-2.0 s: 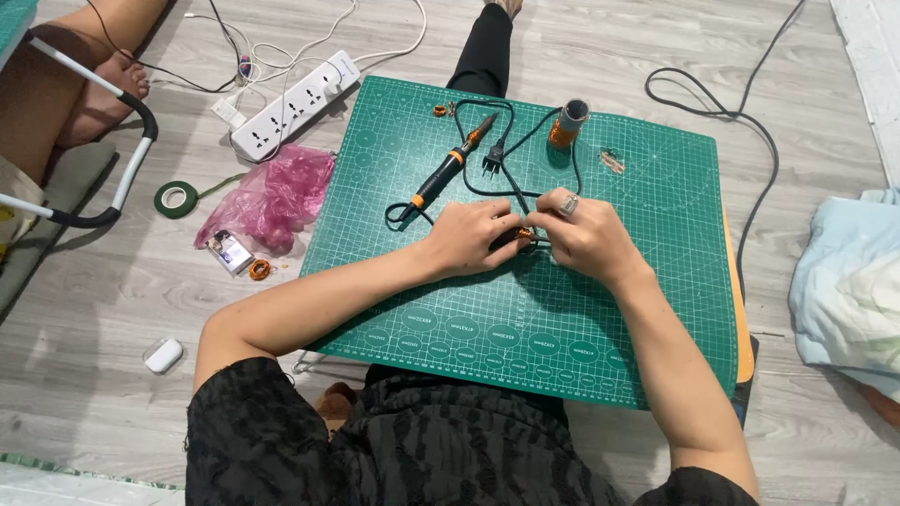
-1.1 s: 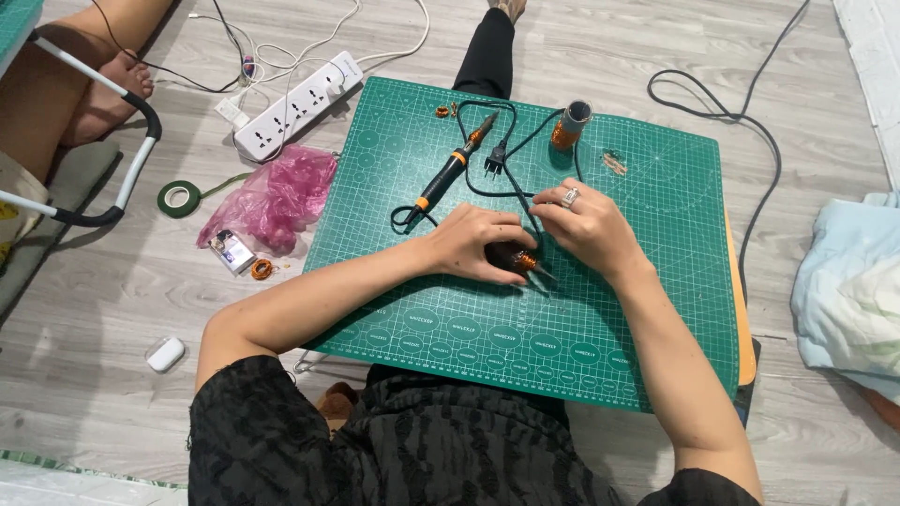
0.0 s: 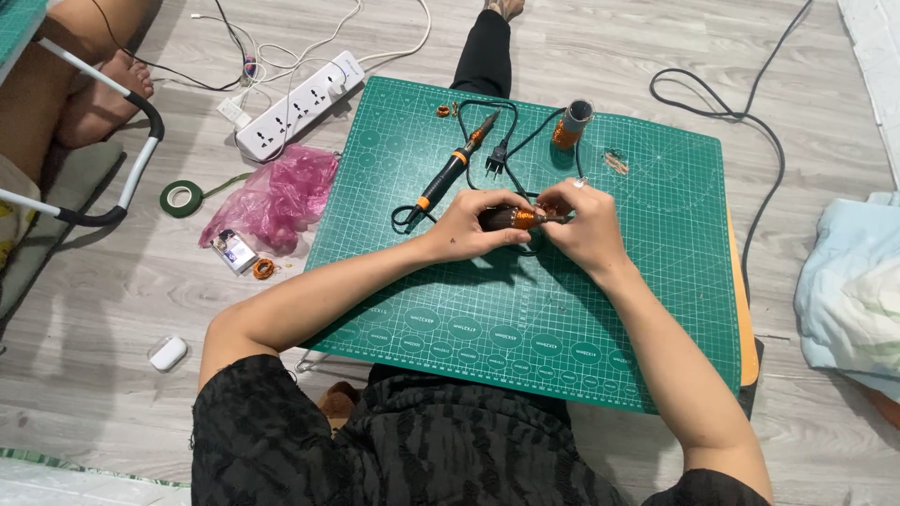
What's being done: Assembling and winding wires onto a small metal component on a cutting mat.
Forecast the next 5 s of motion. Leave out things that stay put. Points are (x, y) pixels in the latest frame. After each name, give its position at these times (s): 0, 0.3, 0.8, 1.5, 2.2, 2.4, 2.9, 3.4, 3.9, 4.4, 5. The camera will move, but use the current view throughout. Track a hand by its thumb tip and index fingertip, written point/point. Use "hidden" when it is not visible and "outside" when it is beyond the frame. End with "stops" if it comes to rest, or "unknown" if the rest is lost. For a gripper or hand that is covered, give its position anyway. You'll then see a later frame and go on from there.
dark-handled metal tool wound with copper wire: (515, 218) (508, 202) (501, 189) (491, 194) (494, 205) (499, 209) (502, 202) (504, 195) (502, 184) (507, 193) (514, 209)
small copper wire coil: (554, 212) (553, 212) (552, 216) (551, 222) (540, 236) (540, 237) (574, 209) (573, 209) (564, 217) (552, 231) (552, 238)
left hand: (533, 240)/(534, 212) (523, 220)/(522, 193) (518, 199)/(515, 182) (526, 219)/(515, 203) (518, 211)/(515, 207) (523, 208)/(517, 209) (518, 204)/(528, 199) (518, 203)/(527, 184) (516, 189)/(520, 168) (517, 206)/(517, 180) (520, 221)/(521, 200)
right hand: (534, 212)/(539, 201) (532, 207)/(538, 198) (537, 204)/(530, 207) (527, 212)/(525, 208) (533, 219)/(527, 214) (535, 218)/(531, 213) (546, 203)/(543, 199) (555, 202)/(537, 200) (551, 206)/(534, 209) (533, 225)/(522, 226) (523, 224)/(525, 227)

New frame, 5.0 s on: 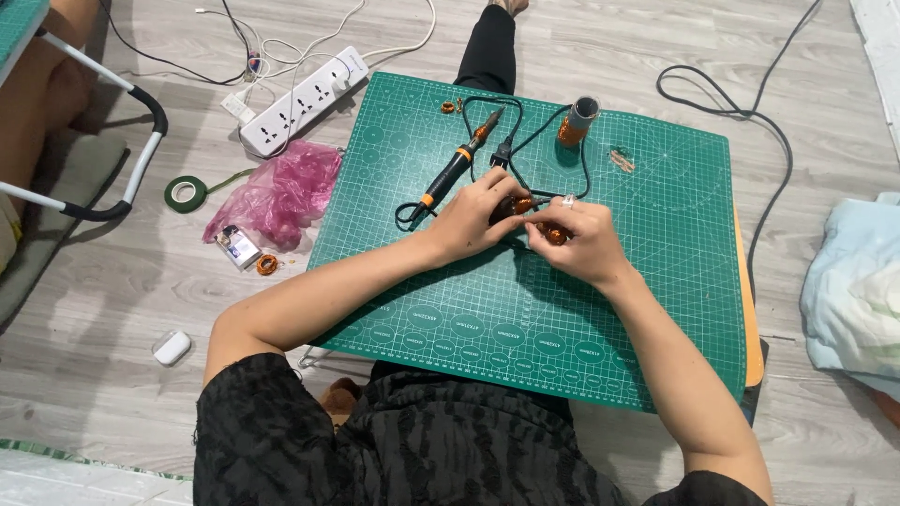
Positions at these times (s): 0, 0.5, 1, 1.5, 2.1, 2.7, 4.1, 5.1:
dark-handled metal tool wound with copper wire: (517, 205) (516, 215) (519, 222) (523, 243) (523, 245) (530, 249) (505, 183) (511, 214)
small copper wire coil: (555, 235) (555, 227) hidden hidden (553, 206) (576, 205) (559, 220) (556, 234)
left hand: (523, 218)/(524, 196) (526, 224)/(527, 210) (521, 232)/(524, 216) (531, 251)/(533, 235) (532, 252)/(533, 240) (538, 257)/(541, 245) (513, 195)/(512, 169) (522, 218)/(530, 204)
right hand: (526, 221)/(528, 223) (541, 210)/(538, 214) (532, 205)/(531, 191) (548, 194)/(539, 188) (534, 218)/(538, 199) (544, 199)/(542, 193) (531, 211)/(522, 208) (535, 216)/(529, 214)

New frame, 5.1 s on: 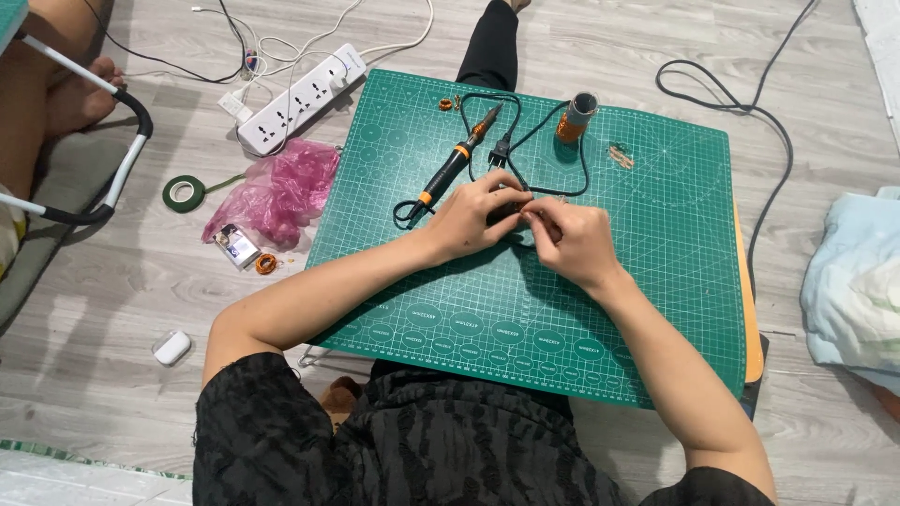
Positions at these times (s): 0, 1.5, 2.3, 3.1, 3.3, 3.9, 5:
dark-handled metal tool wound with copper wire: (508, 211) (517, 206) (505, 170) (512, 187) (511, 184) (500, 167) (514, 196)
small copper wire coil: (553, 231) (562, 216) (562, 174) (564, 176) (574, 167) hidden hidden
left hand: (519, 214)/(527, 200) (528, 217)/(536, 190) (513, 183)/(512, 149) (521, 199)/(525, 165) (521, 197)/(524, 165) (510, 178)/(509, 146) (523, 210)/(529, 177)
right hand: (532, 212)/(526, 210) (554, 186)/(547, 187) (563, 180)/(559, 158) (559, 181)/(557, 164) (577, 171)/(574, 152) (560, 195)/(547, 182) (571, 173)/(581, 155)

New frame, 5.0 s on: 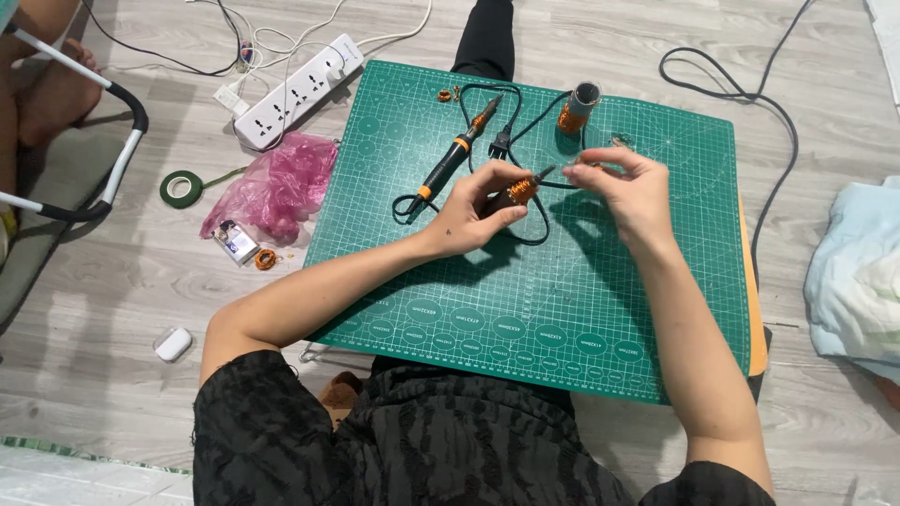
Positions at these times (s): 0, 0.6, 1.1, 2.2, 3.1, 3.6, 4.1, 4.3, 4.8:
dark-handled metal tool wound with copper wire: (515, 193) (476, 138) (488, 151) (479, 145) (460, 130) (426, 109) (496, 168) (513, 194) (519, 195)
small copper wire coil: hidden (576, 173) hidden (583, 215) hidden hidden hidden hidden hidden
left hand: (524, 207)/(530, 173) (491, 150)/(484, 117) (501, 162)/(495, 125) (491, 155)/(487, 127) (476, 139)/(462, 109) (445, 120)/(426, 93) (508, 184)/(510, 150) (523, 206)/(528, 177) (523, 207)/(532, 179)
right hand: (573, 168)/(583, 150) (587, 172)/(585, 157) (571, 189)/(575, 169) (591, 214)/(586, 198) (590, 182)/(592, 163) (611, 164)/(616, 138) (584, 199)/(556, 162) (547, 205)/(534, 176) (550, 208)/(533, 201)

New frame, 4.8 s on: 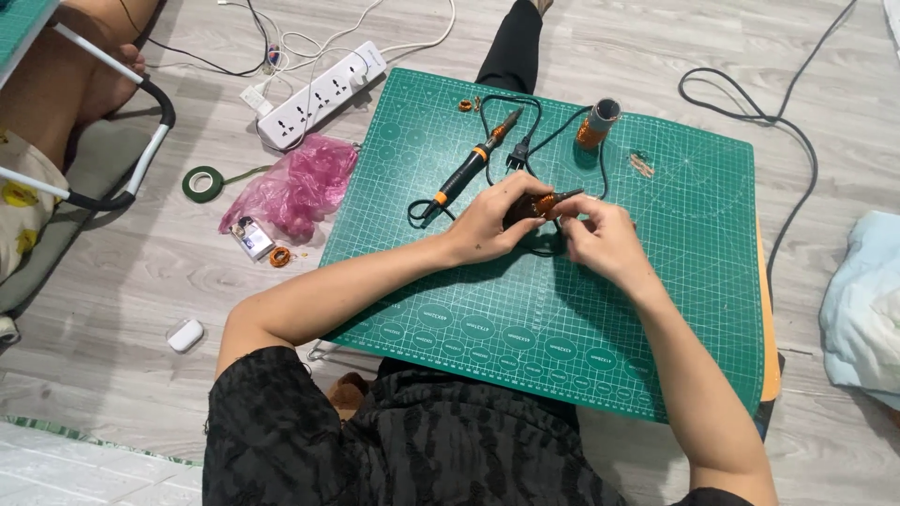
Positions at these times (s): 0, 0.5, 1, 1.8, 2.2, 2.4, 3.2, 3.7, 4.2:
dark-handled metal tool wound with copper wire: (539, 205) (538, 203) (533, 217) (550, 245) (528, 192) (534, 226) (539, 206) (532, 203) (545, 225)
left hand: (542, 218)/(553, 190) (540, 213)/(550, 186) (539, 230)/(554, 201) (550, 249)/(563, 233) (535, 204)/(541, 176) (534, 233)/(548, 213) (540, 219)/(549, 191) (533, 217)/(539, 181) (541, 239)/(558, 199)
right hand: (568, 220)/(551, 212) (568, 221)/(547, 221) (560, 216)/(550, 215) (574, 206)/(570, 198) (547, 220)/(544, 220) (557, 219)/(554, 220) (564, 213)/(554, 218) (556, 217)/(547, 220) (568, 204)/(563, 209)

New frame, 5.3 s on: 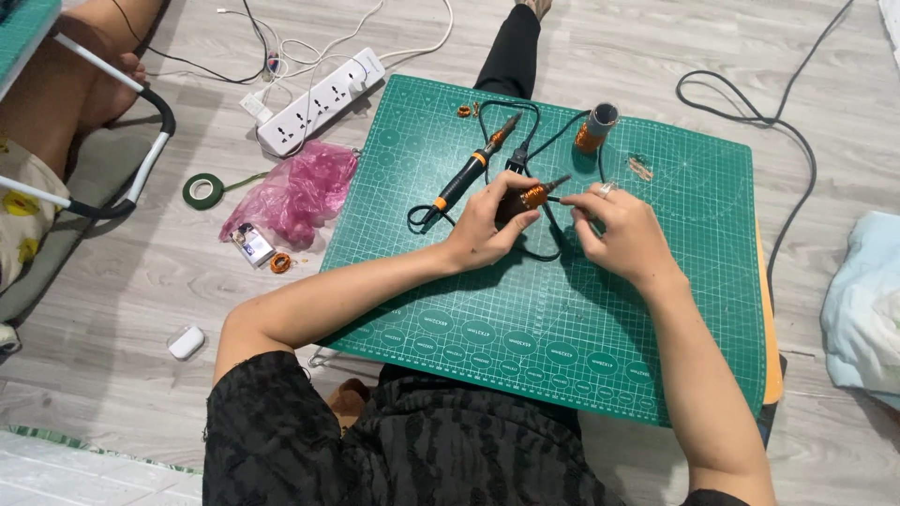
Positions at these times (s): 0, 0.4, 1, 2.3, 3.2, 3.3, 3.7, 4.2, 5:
dark-handled metal tool wound with copper wire: (526, 198) (516, 179) stops
left hand: (537, 210)/(537, 182) (525, 190)/(523, 167) (524, 188)/(525, 166) stops
right hand: (578, 209)/(569, 207) (566, 221)/(564, 219) (566, 233)/(559, 223) (583, 208)/(573, 196) (657, 186)/(651, 163) (651, 176)/(662, 159) (629, 193)/(612, 180) (624, 201)/(611, 193) (639, 189)/(623, 179)

